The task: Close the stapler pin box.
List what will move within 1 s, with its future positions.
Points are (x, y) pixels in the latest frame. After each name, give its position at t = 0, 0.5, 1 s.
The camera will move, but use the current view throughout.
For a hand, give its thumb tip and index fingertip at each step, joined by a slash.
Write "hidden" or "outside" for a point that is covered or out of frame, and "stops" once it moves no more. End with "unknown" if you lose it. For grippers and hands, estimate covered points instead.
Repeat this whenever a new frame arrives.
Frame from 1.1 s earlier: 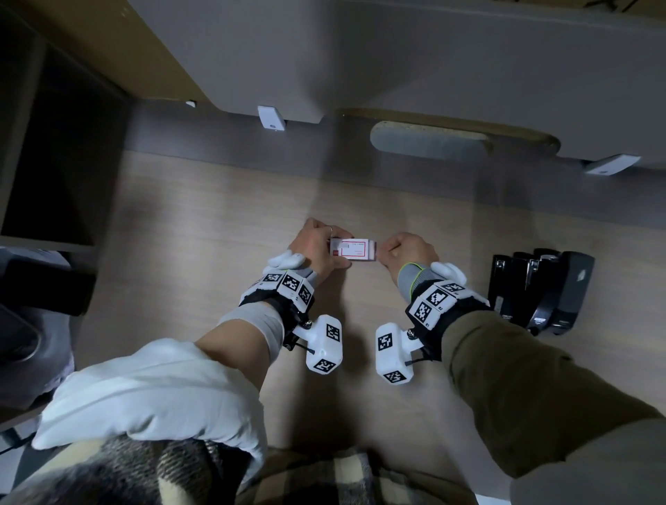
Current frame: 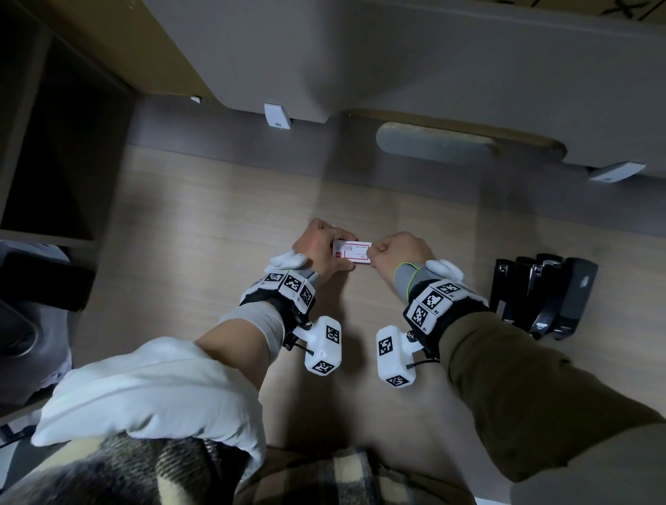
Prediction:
small red and white staple box: (353, 251) (405, 261) (424, 267)
left hand: (354, 268)/(355, 239) (390, 278)/(394, 262) (415, 281)/(416, 255)
right hand: (372, 249)/(369, 255) (422, 259)/(420, 246) (470, 309)/(454, 289)

